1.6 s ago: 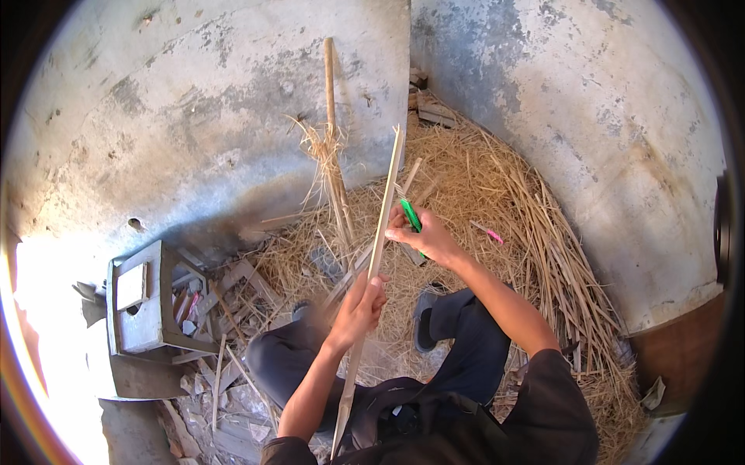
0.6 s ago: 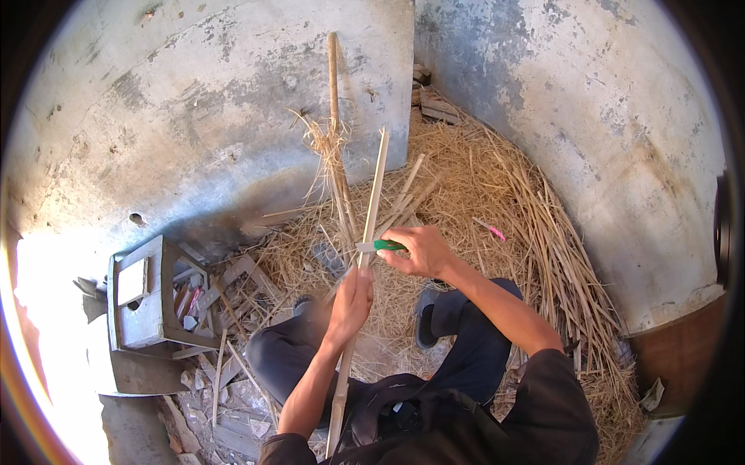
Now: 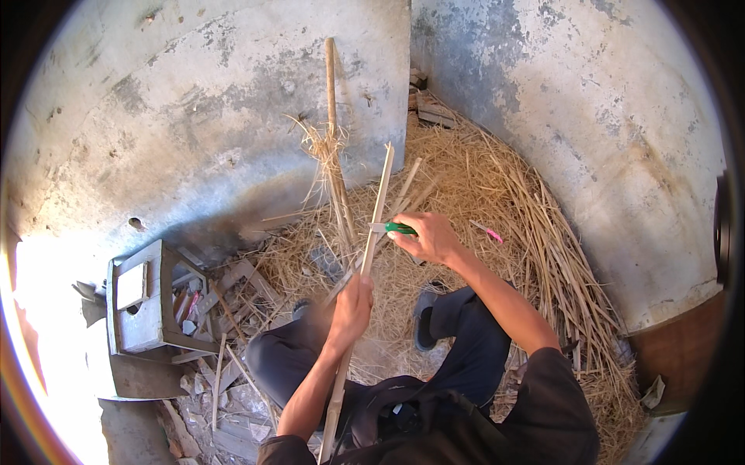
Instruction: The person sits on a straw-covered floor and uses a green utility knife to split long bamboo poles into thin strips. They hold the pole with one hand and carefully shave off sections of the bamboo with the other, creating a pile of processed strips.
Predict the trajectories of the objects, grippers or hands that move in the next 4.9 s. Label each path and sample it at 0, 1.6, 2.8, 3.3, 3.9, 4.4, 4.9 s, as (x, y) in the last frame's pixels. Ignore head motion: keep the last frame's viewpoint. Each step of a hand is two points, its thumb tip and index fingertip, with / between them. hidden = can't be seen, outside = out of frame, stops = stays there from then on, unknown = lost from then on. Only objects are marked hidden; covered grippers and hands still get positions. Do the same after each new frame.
long split bamboo strip: (365, 267) (373, 262) (358, 266) (366, 272) (385, 281) (386, 275) (360, 264)
green utility knife: (399, 228) (424, 191) (380, 253) (402, 218) (441, 183) (448, 180) (389, 247)
left hand: (365, 278)/(368, 291) (368, 272)/(383, 283) (360, 272)/(362, 282) (367, 279)/(367, 288) (388, 292)/(383, 296) (385, 289)/(379, 292) (365, 277)/(359, 279)
right hand: (392, 235)/(395, 226) (425, 196)/(423, 200) (376, 261)/(379, 250) (395, 224)/(402, 218) (432, 183)/(437, 181) (438, 178)/(443, 176) (385, 253)/(389, 246)

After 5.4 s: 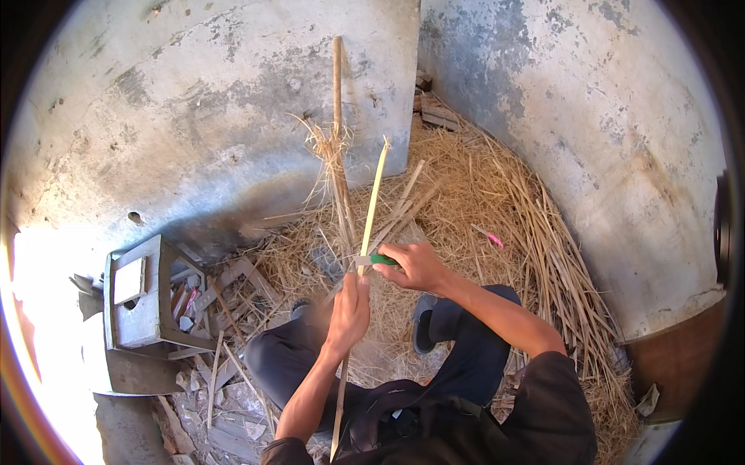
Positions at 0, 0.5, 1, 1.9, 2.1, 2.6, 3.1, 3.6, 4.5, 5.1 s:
long split bamboo strip: (361, 271) (361, 270) (362, 268) (385, 283) (379, 278) (382, 274) (365, 266) (363, 269) (363, 270) (371, 270)
green utility knife: (382, 259) (384, 255) (386, 249) (452, 190) (433, 195) (427, 214) (404, 234) (385, 255) (389, 245) (426, 214)
left hand: (365, 280)/(360, 285) (365, 280)/(361, 284) (368, 283)/(364, 284) (382, 293)/(379, 302) (373, 286)/(384, 304) (372, 279)/(392, 298) (360, 271)/(369, 294) (368, 276)/(370, 293) (366, 275)/(366, 292) (374, 282)/(371, 295)
right hand: (378, 267)/(384, 258) (379, 263)/(385, 254) (382, 258)/(388, 249) (441, 189)/(444, 185) (432, 198)/(425, 201) (409, 221)/(405, 216) (401, 240)/(399, 234) (383, 263)/(384, 253) (385, 250)/(388, 241) (419, 215)/(418, 215)

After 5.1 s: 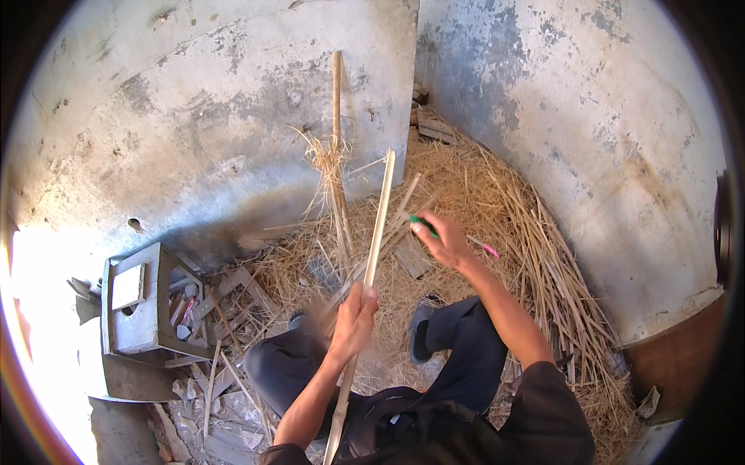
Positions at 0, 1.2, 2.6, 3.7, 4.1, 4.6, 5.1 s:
green utility knife: (423, 224) (381, 267) (428, 203) (411, 234) (394, 255) (381, 267) (382, 264)
left hand: (372, 290)/(369, 303) (364, 285)/(368, 300) (370, 295)/(369, 318) (379, 289)/(386, 299) (368, 286)/(377, 295) (358, 282)/(368, 294) (358, 282)/(368, 295)
right hand: (416, 226)/(414, 226) (377, 276)/(381, 265) (420, 207)/(422, 211) (392, 243)/(390, 240) (390, 263)/(391, 254) (379, 274)/(381, 263) (380, 271)/(384, 261)

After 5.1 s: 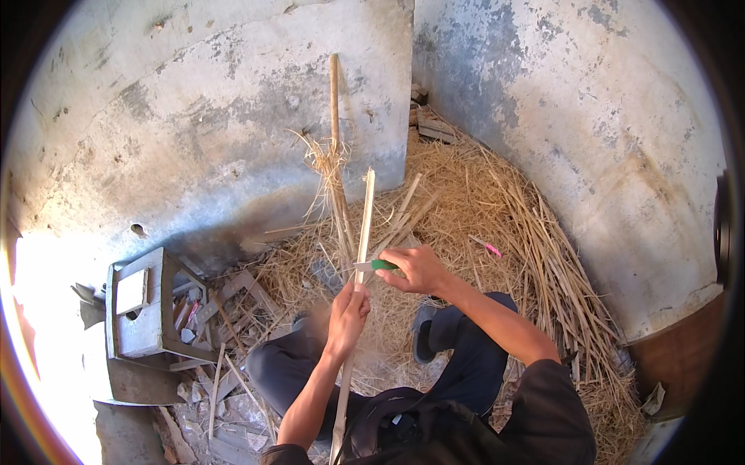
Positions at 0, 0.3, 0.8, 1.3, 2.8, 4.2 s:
long split bamboo strip: (359, 280) (359, 280) (378, 287) (366, 282) (363, 281) (376, 288)
green utility knife: (382, 265) (386, 255) (434, 208) (386, 262) (384, 262) (429, 215)
left hand: (358, 284)/(368, 297) (360, 285)/(368, 300) (379, 294)/(386, 300) (364, 285)/(376, 295) (363, 287)/(372, 301) (377, 295)/(384, 309)
right hand: (380, 272)/(384, 262) (386, 259)/(390, 252) (426, 207)/(428, 210) (384, 269)/(384, 260) (382, 270)/(384, 259) (416, 212)/(407, 214)

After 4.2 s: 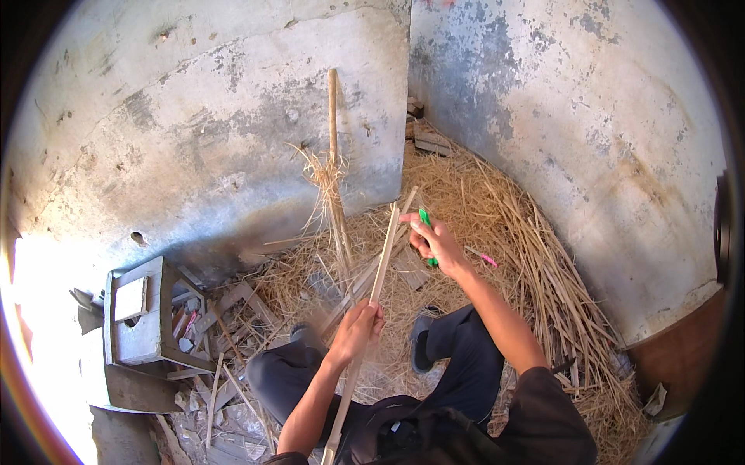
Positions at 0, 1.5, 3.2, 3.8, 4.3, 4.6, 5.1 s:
long split bamboo strip: (375, 296) (372, 345) (372, 289) (373, 290) (362, 271) stops
green utility knife: (426, 226) (425, 230) (446, 215) (435, 222) (393, 257) (387, 264) (388, 261)
left hand: (376, 303)/(383, 317) (398, 304)/(401, 323) (382, 295)/(385, 305) (374, 311)/(382, 312) (367, 277)/(374, 281) (368, 278)/(375, 286) (368, 281)/(366, 287)
right hand: (413, 223)/(404, 225) (403, 233)/(395, 237) (424, 221)/(424, 209) (414, 224)/(408, 219) (389, 264)/(390, 255) stops

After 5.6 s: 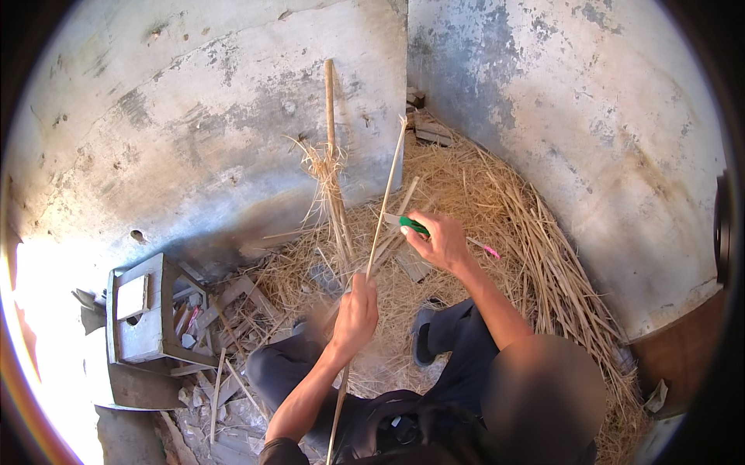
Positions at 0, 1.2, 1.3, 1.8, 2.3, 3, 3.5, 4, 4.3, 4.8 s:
long split bamboo strip: (369, 267) (365, 266) (365, 266) (369, 270) (369, 260) (368, 261) (369, 263) (373, 273) (389, 287) (394, 283)
green utility knife: (411, 224) (386, 256) (386, 256) (409, 223) (405, 234) (389, 250) (392, 244) (406, 229) (446, 193) (440, 214)
left hand: (374, 286)/(368, 287) (367, 274)/(366, 282) (367, 275)/(366, 282) (372, 284)/(367, 284) (368, 260)/(383, 271) (374, 272)/(366, 278) (374, 278)/(367, 283) (379, 286)/(371, 289) (393, 299)/(383, 301) (390, 289)/(401, 305)
right hand: (404, 230)/(409, 225) (382, 265)/(385, 254) (383, 264)/(386, 254) (398, 232)/(403, 228) (398, 240)/(401, 231) (385, 258)/(389, 247) (388, 255)/(391, 244) (399, 232)/(403, 224) (436, 194)/(442, 191) (428, 206)/(418, 208)

